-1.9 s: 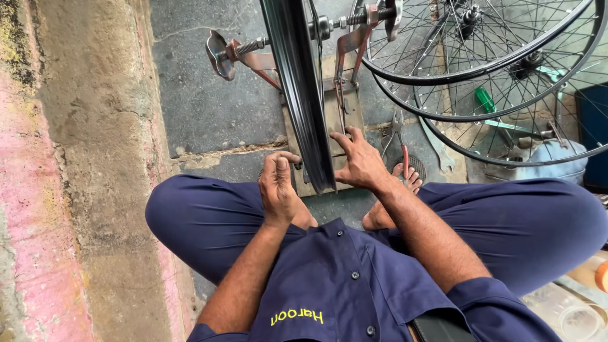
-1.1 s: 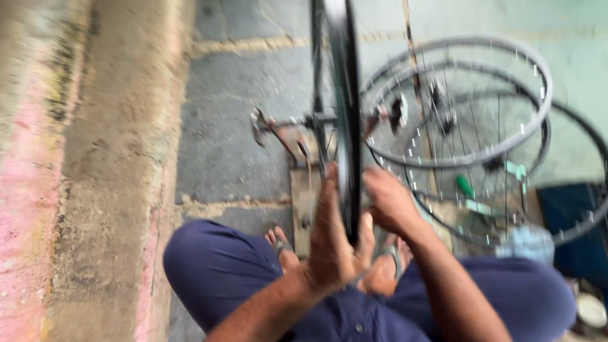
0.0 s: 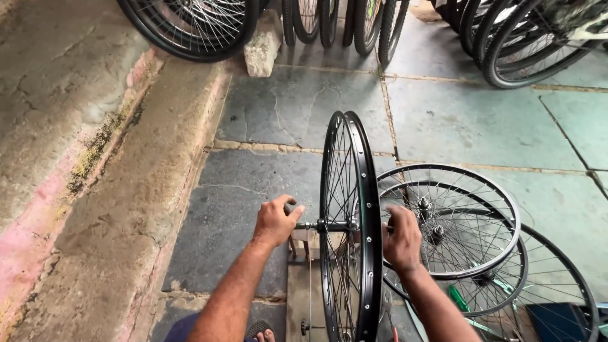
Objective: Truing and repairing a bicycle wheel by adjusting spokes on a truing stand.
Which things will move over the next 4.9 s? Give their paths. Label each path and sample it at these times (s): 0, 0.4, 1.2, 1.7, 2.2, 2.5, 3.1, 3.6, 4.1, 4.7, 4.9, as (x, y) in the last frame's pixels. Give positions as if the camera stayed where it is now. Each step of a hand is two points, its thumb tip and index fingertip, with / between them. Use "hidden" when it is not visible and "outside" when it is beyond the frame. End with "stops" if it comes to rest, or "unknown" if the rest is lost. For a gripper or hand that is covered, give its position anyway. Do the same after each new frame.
left hand: (303, 210)/(295, 204) (302, 210)/(295, 207) (306, 211)/(299, 207) (306, 211)/(299, 208) (342, 208)/(323, 197) (336, 206)/(339, 191) (344, 220)/(339, 206) stops
right hand: (383, 221)/(390, 209) (382, 218)/(390, 206) (370, 217)/(379, 218) (380, 221)/(391, 211) (385, 220)/(389, 204) (403, 213)/(395, 211) (390, 241)/(384, 222) (411, 211)/(390, 213) (410, 225)/(402, 216) (413, 227)/(402, 213) (396, 229)/(393, 213)

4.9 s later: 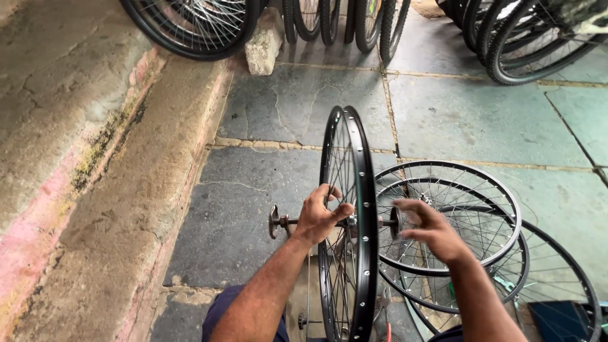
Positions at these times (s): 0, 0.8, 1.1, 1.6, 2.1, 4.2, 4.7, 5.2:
black spoked bicycle wheel: (348, 222) (346, 221) (348, 222) (351, 223) (344, 213) (70, 310) (109, 286) (109, 286)
bicycle wheel with silver-sided rim: (435, 217) (435, 217) (435, 217) (435, 217) (435, 217) (435, 217) (427, 199) (417, 176)
metal truing stand with wooden base: (323, 281) (324, 278) (324, 280) (326, 279) (331, 272) stops
left hand: (346, 210)/(339, 199) (345, 210)/(338, 198) (347, 210)/(339, 199) (352, 213)/(338, 201) (349, 214)/(333, 195) (104, 194)/(80, 201) unknown
right hand: (399, 224)/(395, 208) (407, 212)/(392, 224) (408, 216)/(394, 214) (403, 216)/(400, 201) (415, 216)/(414, 201) (433, 245)/(451, 232) (469, 235)/(472, 244) (452, 207)/(458, 202)

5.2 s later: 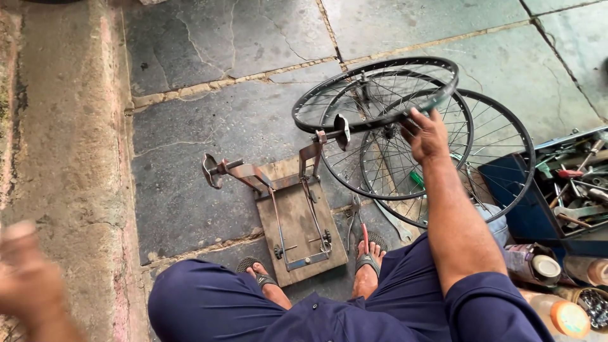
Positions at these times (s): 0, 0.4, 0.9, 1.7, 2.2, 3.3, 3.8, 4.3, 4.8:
bicycle wheel with silver-sided rim: (374, 95) (381, 78) (364, 78) (276, 90) (309, 140) (306, 92) (340, 53) (313, 49) (262, 60)
black spoked bicycle wheel: (393, 134) (393, 134) (393, 134) (393, 134) (393, 134) (425, 140) (412, 134) (401, 128) (304, 69)
right hand: (413, 113)/(419, 106) (415, 84)/(404, 78) (347, 90)/(343, 94) (303, 207)/(298, 187) (335, 171)/(331, 170) (475, 169)/(474, 162) unknown

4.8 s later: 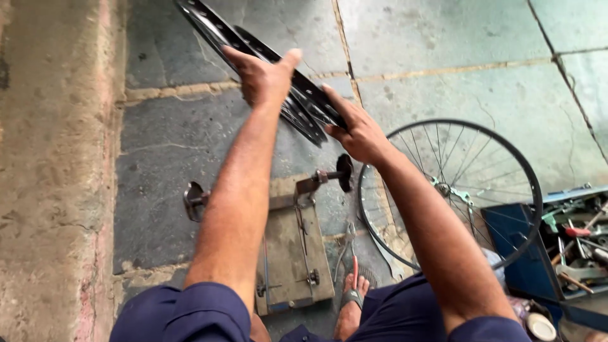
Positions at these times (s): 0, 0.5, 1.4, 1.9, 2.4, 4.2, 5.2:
bicycle wheel with silver-sided rim: (249, 71) (258, 69) (425, 115) (428, 164) stops
black spoked bicycle wheel: (296, 84) (302, 88) (422, 151) (394, 173) stops
black bicycle wheel with large hub: (447, 193) (439, 193) (596, 219) hidden hidden (344, 46) (364, 137)
left hand: (297, 51)/(219, 45) (304, 58)/(235, 44) (459, 200)/(469, 156) (402, 253)/(416, 242) (409, 177)/(392, 160) (264, 165)/(283, 157) (320, 284)/(288, 253)
right hand: (324, 130)/(326, 84) (469, 238)/(504, 235) (592, 236)/outside unknown

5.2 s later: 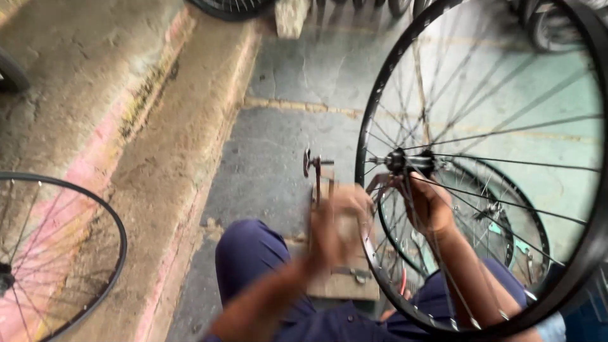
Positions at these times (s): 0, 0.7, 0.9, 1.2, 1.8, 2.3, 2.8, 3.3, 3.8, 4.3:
black bicycle wheel with large hub: (423, 161) (387, 180) (387, 178) (380, 176) (383, 176) (369, 181) (371, 183) (371, 184) (367, 178) (367, 178)
metal truing stand with wooden base: (342, 228) (343, 230) (340, 229) (340, 226) (343, 231) (344, 232) (345, 238) (344, 241) (340, 237) (339, 237)
left hand: (371, 229)/(355, 201) (314, 185)/(298, 159) (313, 186)/(298, 159) (312, 186)/(298, 159) (366, 167)/(353, 142) (359, 172)/(350, 162) (355, 171)/(348, 160) stops
right hand: (418, 177)/(406, 171) (368, 189)/(365, 192) (368, 187)/(366, 192) (365, 186)/(360, 193) (363, 190)/(358, 195) (364, 204)/(360, 199) (378, 269)/(374, 264) (377, 276)/(374, 277) (373, 271)/(370, 272) (371, 271)/(371, 265)

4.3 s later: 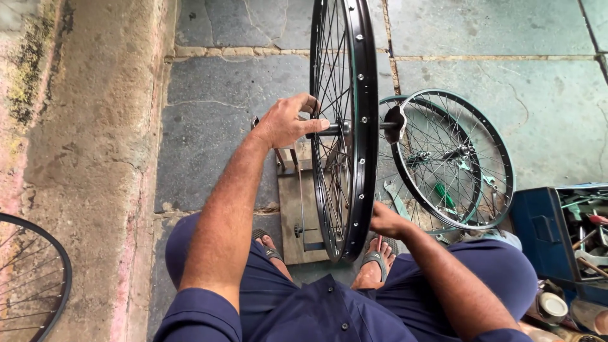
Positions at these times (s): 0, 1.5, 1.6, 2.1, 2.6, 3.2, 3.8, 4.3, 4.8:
left hand: (329, 123)/(315, 106) (330, 126)/(315, 105) (330, 127)/(315, 106) (330, 128)/(314, 107) (329, 128)/(313, 106) (296, 112)/(279, 111) (296, 115)/(279, 110) (307, 113)/(288, 108) (303, 117)/(287, 107)
right hand: (352, 221)/(351, 214) (360, 210)/(361, 199) (378, 181)/(386, 165) (429, 100)/(404, 108) (392, 138)/(390, 106) (385, 94)/(388, 95) (379, 108)/(384, 105) (376, 118)/(382, 108) (376, 123)/(391, 118)

